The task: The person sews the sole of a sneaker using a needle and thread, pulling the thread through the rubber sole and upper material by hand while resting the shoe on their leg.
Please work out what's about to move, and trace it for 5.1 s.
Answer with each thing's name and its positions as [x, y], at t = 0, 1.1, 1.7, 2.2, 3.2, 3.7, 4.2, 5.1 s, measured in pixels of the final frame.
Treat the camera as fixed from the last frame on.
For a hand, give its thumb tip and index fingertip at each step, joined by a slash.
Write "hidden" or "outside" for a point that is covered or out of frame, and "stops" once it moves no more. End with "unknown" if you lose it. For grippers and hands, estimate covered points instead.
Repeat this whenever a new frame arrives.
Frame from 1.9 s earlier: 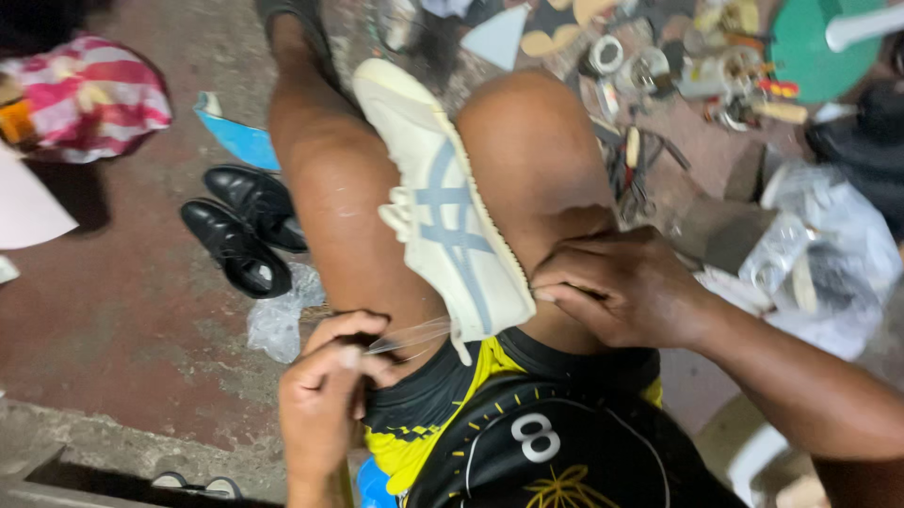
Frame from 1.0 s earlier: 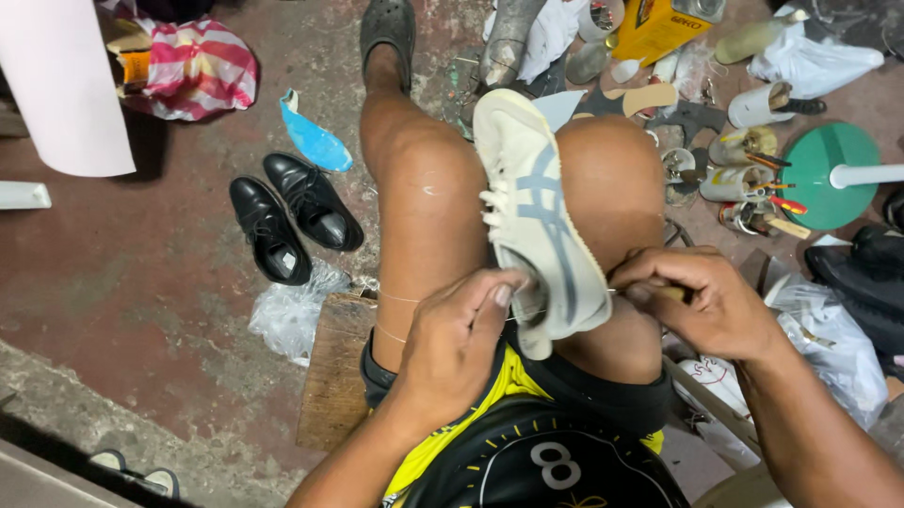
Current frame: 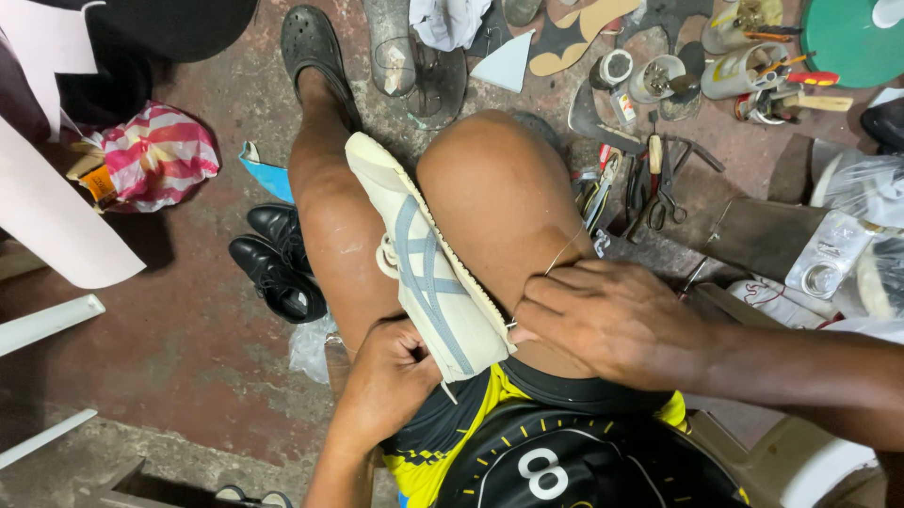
cream sneaker with blue stripes: [424, 258] [402, 234] [399, 230] [409, 233] [423, 248] [435, 251] [425, 244] [418, 241]
sewing awl: [514, 326] [512, 341] [614, 315] [581, 325] [525, 341] [541, 343] [557, 324] [626, 259]
white sewing thread: [559, 257] [528, 270] [526, 332] [547, 277] [522, 313] [533, 322] [522, 305] [545, 299]
left hand: [461, 350]/[466, 347] [489, 330]/[484, 327] [456, 353]/[467, 300] [534, 377]/[449, 270] [411, 353]/[394, 367] [291, 361]/[254, 352] [437, 348]/[419, 346] [435, 338]/[440, 309]
right hand: [533, 347]/[529, 319] [531, 355]/[547, 319] [584, 339]/[580, 327] [661, 198]/[659, 183] [481, 399]/[490, 295] [484, 377]/[494, 296] [559, 389]/[560, 268] [589, 268]/[597, 291]

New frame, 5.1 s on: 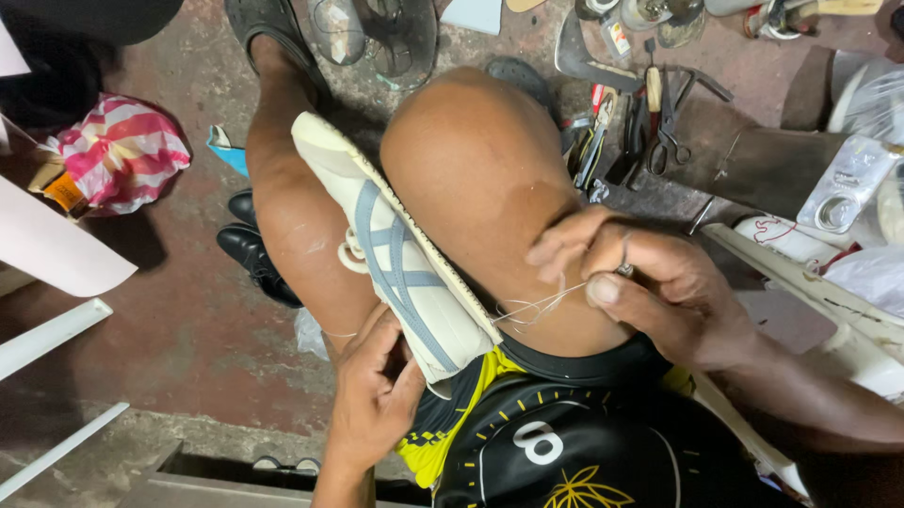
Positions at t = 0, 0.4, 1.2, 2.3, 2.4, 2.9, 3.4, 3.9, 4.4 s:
cream sneaker with blue stripes: [394, 251] [396, 264] [378, 257] [374, 267] [374, 259] [402, 273] [409, 274] [412, 255] [444, 258]
sewing awl: [621, 271] [613, 270] [596, 269] [467, 385] [473, 378] [500, 345] [529, 331] [558, 317] [587, 302]
white sewing thread: [537, 305] [595, 269] [539, 311] [568, 322] [582, 313] [350, 364] [350, 364] [350, 364] [371, 408]
left hand: [425, 354]/[427, 322] [443, 355]/[444, 342] [401, 364]/[407, 326] [417, 381]/[412, 330] [425, 377]/[419, 332] [486, 389]/[451, 336] [500, 395]/[474, 351] [501, 399]/[478, 358] [317, 422]/[263, 410]
right hand: [580, 287]/[591, 306] [495, 325]/[515, 338] [650, 285]/[608, 269] [520, 405]/[474, 377] [534, 397]/[480, 365] [554, 351]/[506, 338] [537, 381]/[509, 351] [524, 353]/[536, 354] [562, 323]/[553, 318]

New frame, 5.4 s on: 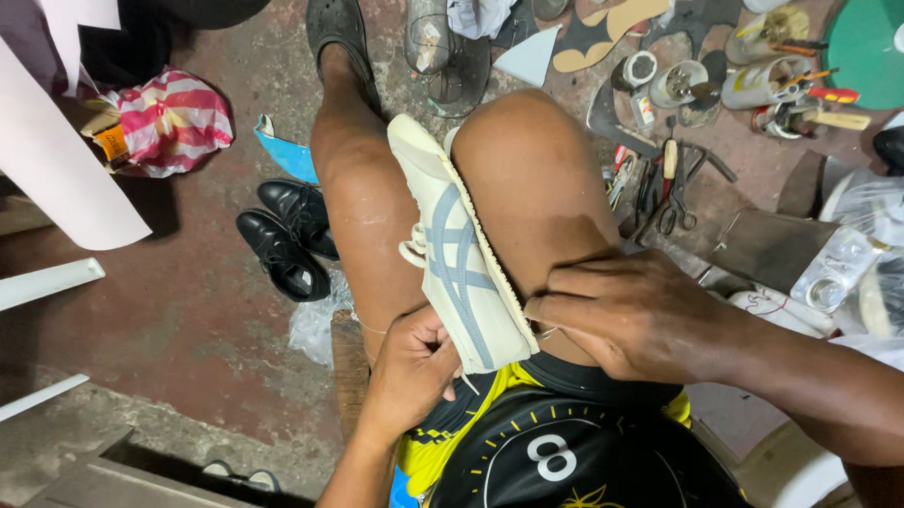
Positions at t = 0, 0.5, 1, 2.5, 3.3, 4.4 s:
cream sneaker with blue stripes: [455, 247] [453, 242] [444, 251] [450, 223] [438, 215] [443, 211]
sewing awl: hidden hidden [539, 302] [593, 308] [639, 317] [526, 322]
white sewing thread: [544, 333] [466, 374] [557, 314] [509, 302] [504, 310] [399, 300]
left hand: [467, 333]/[482, 333] [472, 340]/[486, 330] [464, 343]/[474, 335] [406, 304]/[392, 245] [485, 329]/[491, 278] [534, 362]/[480, 255]
right hand: [558, 326]/[535, 309] [556, 330]/[554, 309] [555, 310]/[614, 280] [566, 319]/[548, 303] [599, 352]/[597, 355] [496, 343]/[505, 336]

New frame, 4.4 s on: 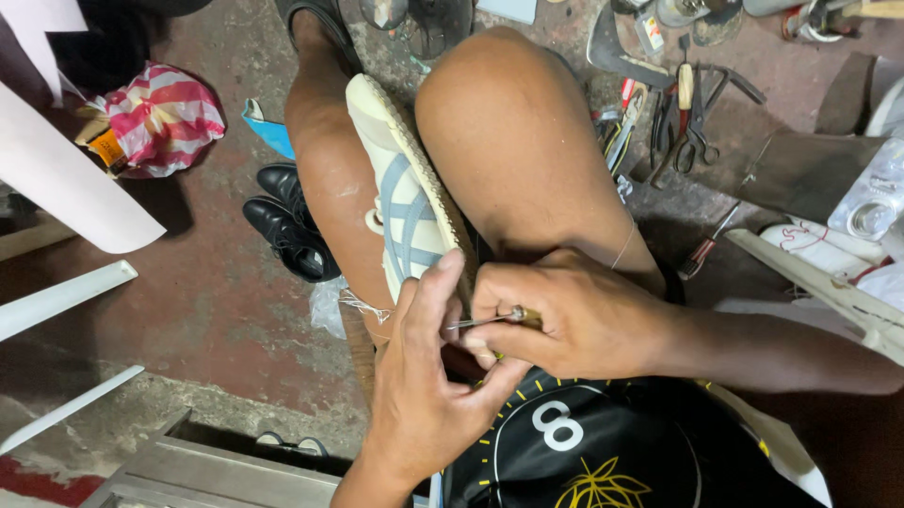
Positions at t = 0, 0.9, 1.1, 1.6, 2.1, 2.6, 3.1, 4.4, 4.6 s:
cream sneaker with blue stripes: [408, 205] [414, 215] [424, 210] [438, 233] [468, 227] [444, 233] [432, 231] [426, 240] [427, 243]
sewing awl: [514, 316] [550, 309] [557, 308] [537, 322] [576, 308] [549, 316] [553, 314] [563, 283] [564, 278]
white sewing thread: [370, 308] [529, 229] [525, 246] [517, 300] [526, 304] [397, 346] [534, 277] [526, 282] [517, 283]
left hand: [525, 359]/[449, 255] [543, 353]/[453, 229] [467, 345]/[445, 286] [426, 342]/[398, 366] [430, 354]/[407, 323] [301, 351]/[284, 369] [437, 325]/[435, 320] [470, 328]/[469, 308] [472, 335]/[470, 318]
right hand: [482, 343]/[493, 332] [584, 328]/[556, 276] [557, 325]/[525, 282] [483, 371]/[494, 275] [530, 356]/[549, 270] [503, 353]/[505, 271] [522, 361]/[526, 233] [559, 274]/[573, 298] [535, 293]/[551, 309]

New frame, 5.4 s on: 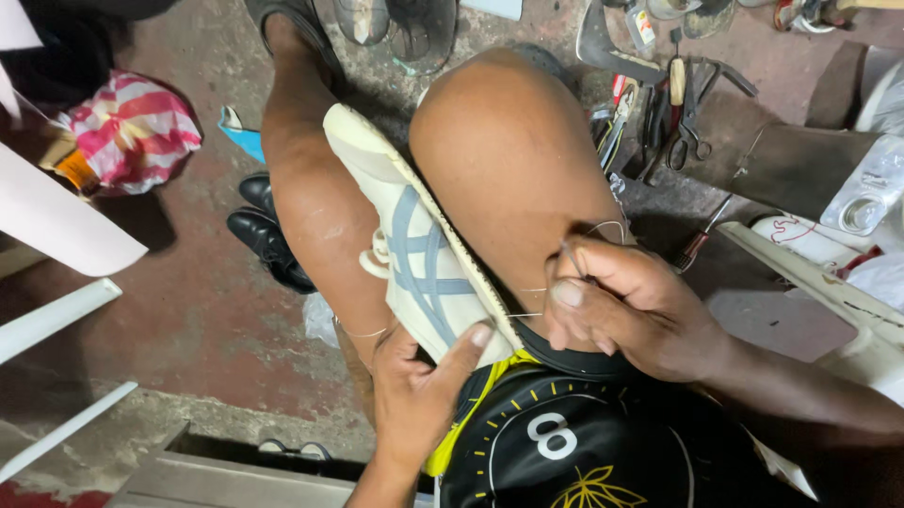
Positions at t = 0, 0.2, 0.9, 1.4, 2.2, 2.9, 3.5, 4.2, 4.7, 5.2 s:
cream sneaker with blue stripes: [420, 243] [409, 255] [407, 274] [432, 284] [480, 341] [491, 335] [487, 345] [491, 336] [487, 346] [486, 345]
sewing awl: [633, 266] [650, 256] [473, 408] [518, 387] [554, 414] hidden hidden hidden hidden hidden
white sewing thread: [525, 313] [576, 318] [580, 352] [568, 306] [542, 296] [542, 296] [395, 462] [504, 314] [547, 261] [545, 263]
left hand: [476, 340]/[471, 325] [429, 360]/[431, 318] [423, 406]/[431, 334] [480, 399]/[474, 364] [513, 465]/[508, 421] [532, 453]/[525, 423] [355, 430]/[368, 425] [402, 461]/[426, 462] [499, 420]/[510, 415] [497, 424]/[508, 416]
right hand: [572, 288]/[587, 318] [689, 227]/[652, 243] [537, 426]/[488, 402] [574, 403]/[526, 374] [602, 424]/[561, 403] [578, 430]/[555, 410] [566, 418]/[566, 410] [579, 393]/[567, 393] [599, 415]/[568, 403] [593, 408]/[574, 394]

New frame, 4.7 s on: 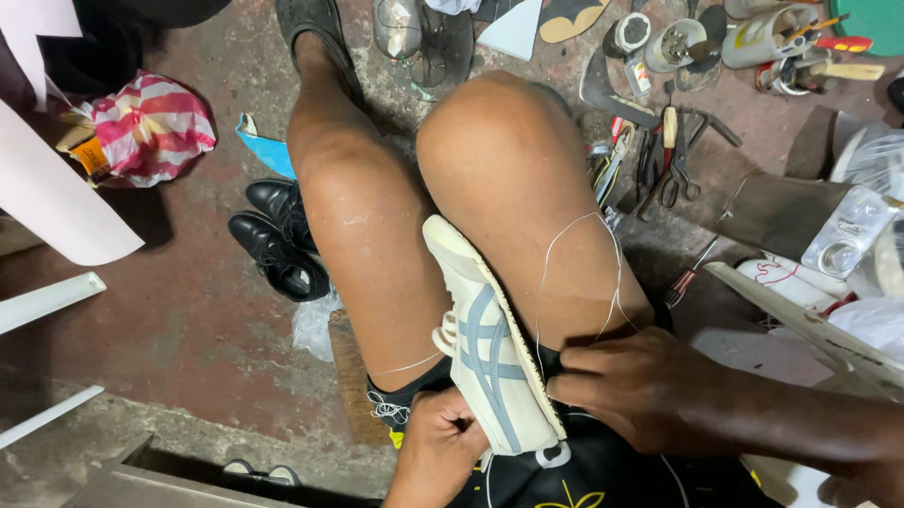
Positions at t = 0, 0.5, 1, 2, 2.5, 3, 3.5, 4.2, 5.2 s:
cream sneaker with blue stripes: [489, 339] [488, 336] [479, 339] [474, 312] [469, 314] [462, 313] [468, 312] [483, 337] [477, 329]
sewing awl: hidden hidden [579, 374] [571, 394] [610, 381] [656, 365] [637, 369] [614, 374] [578, 389]
white sewing thread: [558, 247] [558, 246] [565, 300] [583, 369] [586, 366] [583, 390] [626, 301] [597, 381] [551, 382]
left hand: [495, 414]/[506, 409] [493, 415]/[504, 408] [493, 416]/[502, 406] [513, 394]/[524, 368] [527, 385]/[526, 380] [546, 428]/[560, 346] [582, 445]/[529, 315] [443, 403]/[438, 366] [470, 426]/[446, 395]
right hand: [594, 408]/[565, 394] [590, 398]/[572, 383] [592, 383]/[614, 352] [585, 402]/[614, 381] [588, 438]/[569, 395] [620, 395]/[618, 390] [780, 179]/[795, 169] [612, 392]/[581, 343] [554, 453]/[552, 316]

